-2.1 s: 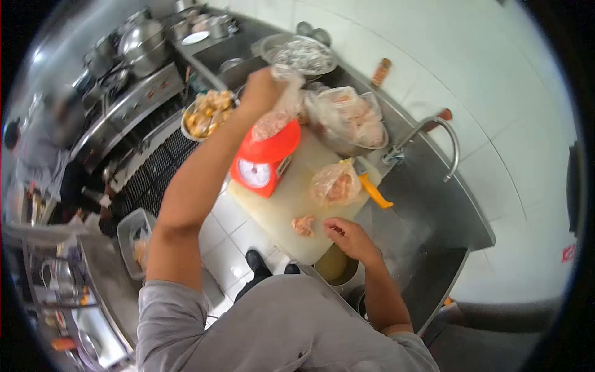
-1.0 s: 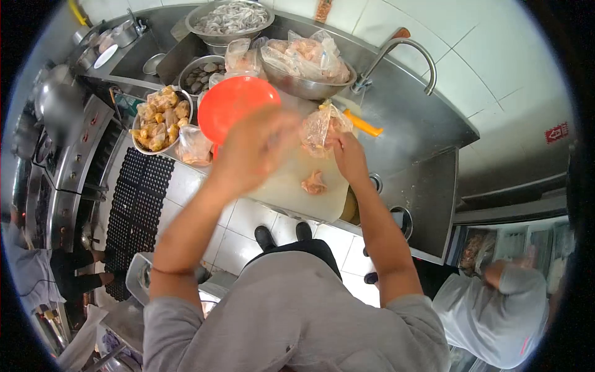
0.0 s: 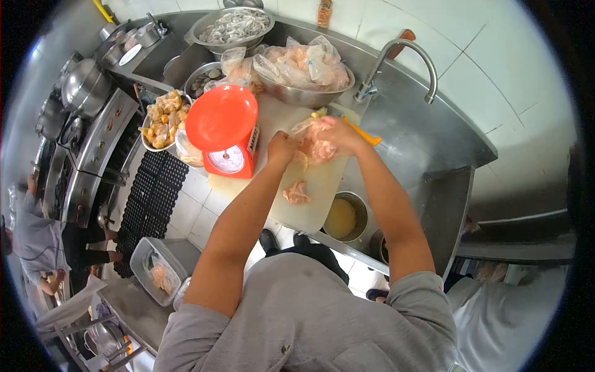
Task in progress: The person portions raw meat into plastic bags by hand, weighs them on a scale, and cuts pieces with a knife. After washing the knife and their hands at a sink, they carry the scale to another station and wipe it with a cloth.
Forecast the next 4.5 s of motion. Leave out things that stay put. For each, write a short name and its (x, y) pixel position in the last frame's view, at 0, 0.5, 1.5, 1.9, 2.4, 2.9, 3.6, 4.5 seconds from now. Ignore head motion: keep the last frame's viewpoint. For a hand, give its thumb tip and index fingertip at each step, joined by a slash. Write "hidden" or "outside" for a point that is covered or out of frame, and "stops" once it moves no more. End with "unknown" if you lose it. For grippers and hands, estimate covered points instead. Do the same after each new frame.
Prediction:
crumpled yellowish plastic bag: (313, 140) (317, 135) (306, 128) (311, 137) (323, 138) (334, 120) (279, 157) (168, 315)
handful of raw chicken pieces: (319, 146) (307, 190) (301, 183) stops
left hand: (295, 138)/(288, 139) (297, 125)/(295, 127) (292, 118)/(293, 117) (292, 136)/(289, 134) (316, 133)/(309, 126) (323, 119)/(327, 110) (278, 169)/(276, 151) (163, 317)/(168, 307)
right hand: (319, 136)/(319, 119) (308, 193)/(302, 186) (305, 195)/(304, 178) (329, 124)/(331, 122) (348, 131)/(336, 127) (364, 116)/(353, 115) (313, 166)/(305, 157) (379, 95)/(380, 91)

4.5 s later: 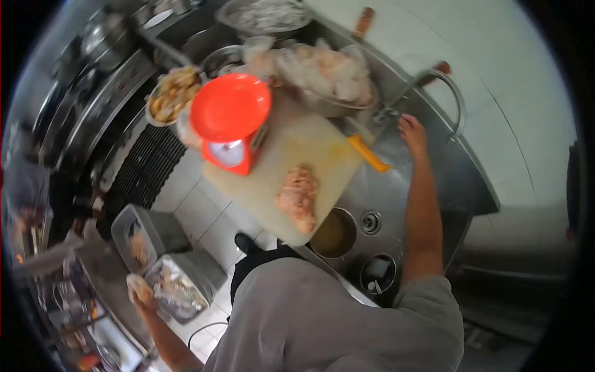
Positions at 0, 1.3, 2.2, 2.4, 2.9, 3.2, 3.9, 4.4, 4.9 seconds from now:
crumpled yellowish plastic bag: (138, 287) hidden hidden (167, 280) stops
metal faucet handle: (392, 114) (402, 115) (396, 112) (390, 110) (374, 134) hidden hidden hidden hidden
left hand: (133, 289)/(139, 281) (449, 156)/(438, 147) (390, 155)/(387, 153) (340, 168)/(344, 169) (181, 249)/(188, 246) (192, 292)/(193, 290) (202, 338)/(207, 337) (204, 348)/(210, 346) outside/(259, 369)
right hand: (400, 121)/(401, 116) (440, 151)/(429, 142) (403, 107)/(399, 109) (396, 97)/(399, 100) (407, 108)/(409, 104) (194, 133)/(198, 114) (215, 225)/(219, 218) (159, 244)/(164, 242) (177, 296)/(178, 292)

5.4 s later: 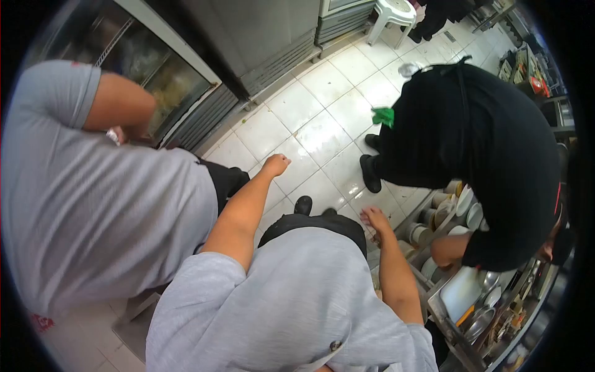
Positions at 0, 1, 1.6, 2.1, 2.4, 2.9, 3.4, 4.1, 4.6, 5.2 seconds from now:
left hand: (290, 161)/(286, 162) (298, 31)/(298, 35) (336, 22)/(333, 23) (391, 12)/(388, 14) (441, 15)/(438, 16) (454, 19)/(450, 20) (454, 34)/(453, 35) (467, 21)/(465, 20) (457, 7)/(456, 8) outside/(452, 1)
right hand: (363, 208)/(361, 211) (368, 46)/(370, 50) (421, 56)/(421, 60) (471, 53)/(470, 55) (473, 89)/(470, 90) (495, 78)/(495, 79) (503, 61)/(503, 64) (486, 10)/(485, 12) (471, 0)/(471, 2) unknown

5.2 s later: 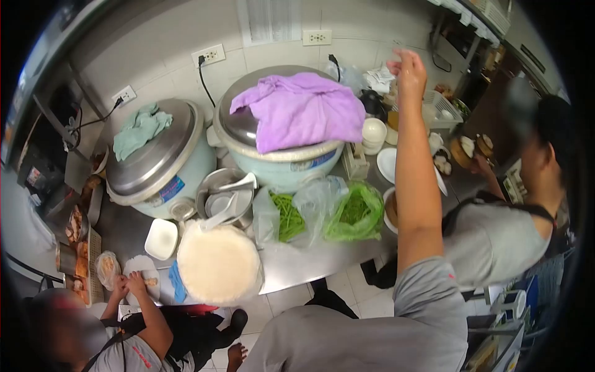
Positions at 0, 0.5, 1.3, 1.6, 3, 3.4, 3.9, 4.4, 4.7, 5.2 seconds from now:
clear plastic bag: hidden hidden (352, 77) (357, 76) (368, 51) (357, 36) outside outside outside outside
left hand: (239, 342)/(241, 343) (198, 287)/(197, 289) (165, 253)/(161, 257) (164, 260)/(160, 264) (272, 335)/(273, 335) (272, 306)/(272, 304) outside outside outside outside
right hand: (405, 51)/(394, 51) (362, 59)/(364, 61) (357, 63)/(361, 67) (360, 65)/(362, 68) (376, 36)/(373, 41) (379, 27)/(372, 18) outside outside outside outside

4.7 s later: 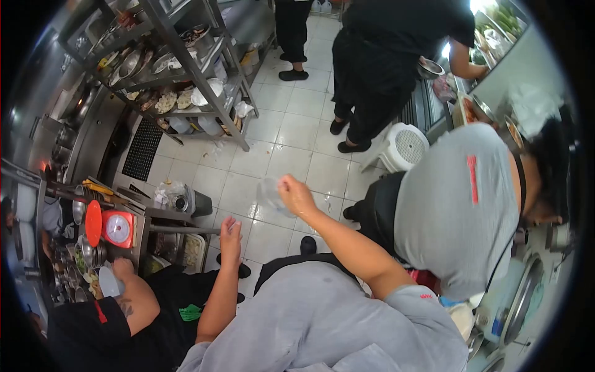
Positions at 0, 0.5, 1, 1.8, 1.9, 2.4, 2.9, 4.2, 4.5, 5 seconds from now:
clear plastic bag: (275, 196) (251, 133) (280, 68) (310, 43) (312, 43) (339, 36) (340, 16) outside outside outside
left hand: (239, 224)/(229, 217) (243, 133)/(245, 131) (268, 61)/(268, 62) (262, 41)/(262, 45) (259, 45)/(260, 49) (269, 39)/(269, 43) (303, 24)/(302, 27) outside outside outside
right hand: (282, 186)/(282, 185) (255, 127)/(256, 122) (280, 60)/(280, 63) (311, 34)/(314, 38) (314, 34)/(318, 37) (341, 30)/(343, 33) (339, 11)/(339, 14) outside outside outside

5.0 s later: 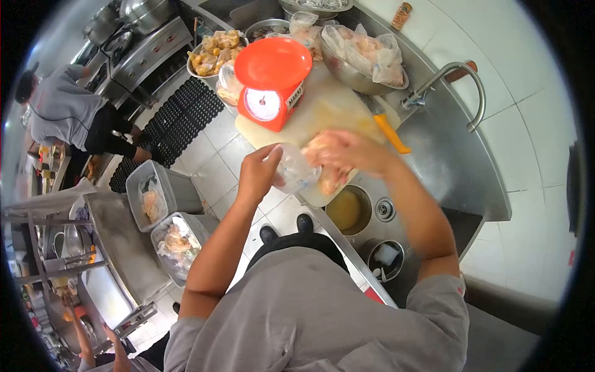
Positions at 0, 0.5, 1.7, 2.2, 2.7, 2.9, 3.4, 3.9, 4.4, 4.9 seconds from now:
handful of raw chicken pieces: (327, 160) (324, 161) (321, 174) (347, 155) (291, 148) (276, 144) (263, 63) (255, 67) (239, 71) (229, 64)
clear plastic bag: (295, 168) (288, 149) (291, 141) (292, 144) (293, 143) (286, 124) (272, 39) (271, 41) (278, 42) (256, 44)
left hand: (279, 151)/(281, 148) (275, 123)/(280, 131) (281, 116)/(289, 120) (284, 120)/(291, 125) (283, 119)/(289, 123) (272, 92)/(277, 96) (257, 3)/(257, 9) (261, 6)/(252, 8) (195, 49)/(202, 45) (195, 227)/(202, 226)
right hand: (324, 158)/(315, 152) (318, 155)/(322, 132) (310, 142)/(309, 133) (340, 153)/(344, 147) (312, 145)/(316, 139) (323, 116)/(324, 114) (296, 19)/(298, 21) (296, 21)/(312, 30) (311, 57)/(320, 39) (263, 39)/(267, 29)

